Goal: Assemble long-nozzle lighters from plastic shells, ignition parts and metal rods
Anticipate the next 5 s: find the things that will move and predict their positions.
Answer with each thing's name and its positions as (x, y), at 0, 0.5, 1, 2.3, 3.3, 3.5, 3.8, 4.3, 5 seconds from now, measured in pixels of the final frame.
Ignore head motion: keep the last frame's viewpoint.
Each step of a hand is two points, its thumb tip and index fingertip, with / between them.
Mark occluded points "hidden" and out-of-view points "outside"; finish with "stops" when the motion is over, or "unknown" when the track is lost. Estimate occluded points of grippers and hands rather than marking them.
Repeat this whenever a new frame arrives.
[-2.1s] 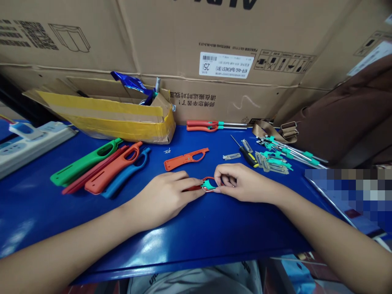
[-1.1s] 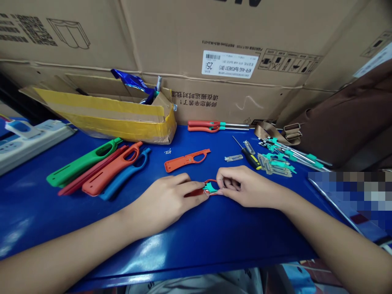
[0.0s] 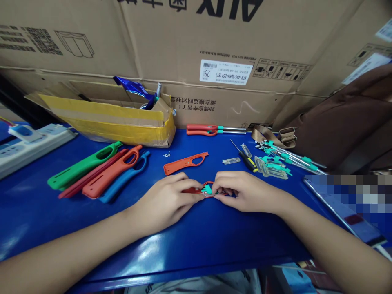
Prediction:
clear plastic gas tank: (231, 161) (231, 161) hidden (198, 184) (193, 184) stops
left hand: (198, 200)/(209, 199) (198, 198)/(209, 197) (199, 200)/(211, 197) (199, 189)/(199, 189) (199, 188)/(201, 183) stops
right hand: (220, 196)/(214, 199) (218, 197)/(214, 201) (223, 175)/(218, 177) (215, 183)/(209, 179) (211, 188)/(213, 187) stops

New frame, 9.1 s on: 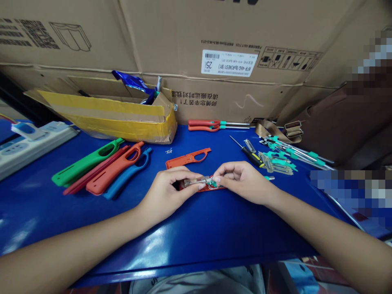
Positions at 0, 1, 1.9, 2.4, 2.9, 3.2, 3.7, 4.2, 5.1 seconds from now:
left hand: (205, 186)/(206, 180) (204, 185)/(205, 178) (203, 185)/(207, 178) (203, 185)/(207, 178) (202, 184)/(205, 179) (200, 185)/(202, 182) (196, 186)/(204, 181) (195, 187)/(202, 187) (193, 193)/(213, 186)
right hand: (211, 182)/(213, 182) (211, 173)/(215, 186) (212, 179)/(213, 182) (213, 178)/(214, 180) (212, 184)/(212, 182) (215, 190)/(207, 180) (222, 188)/(213, 178) (223, 184)/(212, 176) (222, 184)/(210, 177)

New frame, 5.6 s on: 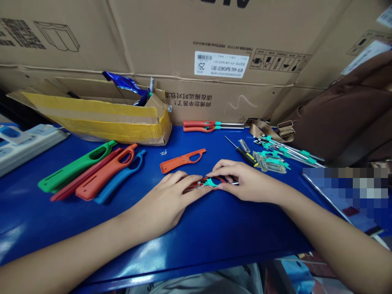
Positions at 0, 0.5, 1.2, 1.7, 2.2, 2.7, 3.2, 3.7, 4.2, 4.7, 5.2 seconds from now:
orange lighter body with green trigger and metal nozzle: (206, 183) (206, 184) (207, 186) (207, 185) (206, 184) (204, 187) (203, 187) (203, 187) (203, 188) stops
clear plastic gas tank: (195, 186) (196, 188) (196, 189) (196, 188) hidden hidden hidden (194, 191) (195, 191) (196, 191) (196, 194)
left hand: (186, 197)/(213, 187) (188, 197)/(211, 190) (188, 198)/(213, 191) (188, 198)/(212, 190) (189, 197)/(210, 189) (194, 194)/(204, 187) (195, 194)/(204, 188) (196, 195)/(203, 188) (197, 196)/(204, 191) (195, 194)/(202, 189) (197, 195)/(206, 191)
right hand: (218, 185)/(204, 179) (219, 186)/(207, 182) (219, 187)/(207, 181) (219, 188)/(208, 183) (212, 187)/(205, 181) (216, 198)/(204, 190) (217, 206)/(204, 191) (208, 185)/(201, 179) (208, 184)/(204, 184) (209, 184)/(203, 182) (208, 189)/(202, 187)

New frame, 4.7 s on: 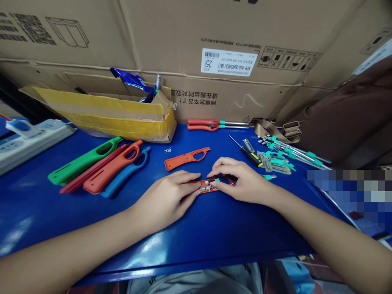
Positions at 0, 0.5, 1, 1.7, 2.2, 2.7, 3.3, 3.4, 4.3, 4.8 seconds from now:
orange lighter body with green trigger and metal nozzle: (207, 186) (207, 188) (208, 192) (207, 185) (205, 180) (205, 179) (205, 178) (205, 178) (200, 182) (201, 185)
clear plastic gas tank: (200, 189) (200, 192) (200, 196) (200, 188) hidden hidden (195, 182) (195, 181) (188, 185) (189, 186)
orange half-shell cover: (186, 158) (186, 158) (186, 158) (186, 158) (186, 158) (186, 158) (186, 158) (186, 158) (193, 159) (202, 174)
left hand: (199, 191)/(206, 187) (201, 193)/(211, 189) (203, 200)/(211, 196) (200, 192)/(205, 186) (194, 187)/(206, 179) (194, 186)/(207, 178) (194, 185)/(206, 176) (193, 185)/(205, 173) (175, 158)/(175, 160) (190, 165)/(190, 169)
right hand: (213, 182)/(207, 180) (212, 187)/(207, 185) (212, 199)/(208, 188) (210, 184)/(207, 181) (225, 179)/(221, 178) (230, 175)/(227, 174) (226, 177)/(228, 179) (225, 176)/(228, 178) (226, 182)/(228, 184) (220, 177)/(212, 157)

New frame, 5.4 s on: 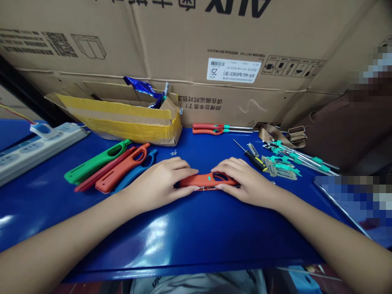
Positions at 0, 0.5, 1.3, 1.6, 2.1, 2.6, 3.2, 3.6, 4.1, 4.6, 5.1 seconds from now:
orange lighter body with green trigger and metal nozzle: (205, 188) (204, 188) (205, 188) (207, 187) (208, 185) (208, 177) (206, 180) (207, 197) (206, 186) (206, 187) (190, 168)
orange half-shell cover: (205, 180) (204, 182) (205, 183) (207, 182) (208, 181) (208, 174) (206, 177) (207, 193) (206, 183) (206, 183) (189, 164)
left hand: (197, 189)/(197, 178) (194, 190)/(195, 184) (192, 190)/(192, 186) (195, 189)/(198, 180) (199, 188)/(196, 183) (196, 181)/(194, 177) (207, 184)/(210, 179) (209, 205)/(219, 199) (202, 193)/(208, 190) (201, 191)/(206, 188) (189, 172)/(189, 171)
right hand: (217, 187)/(211, 175) (215, 190)/(209, 179) (215, 191)/(210, 179) (217, 191)/(210, 180) (218, 188)/(214, 185) (225, 181)/(236, 182) (223, 184)/(212, 173) (219, 199)/(212, 199) (224, 190)/(224, 190) (220, 190)/(223, 185) (241, 162)/(238, 157)

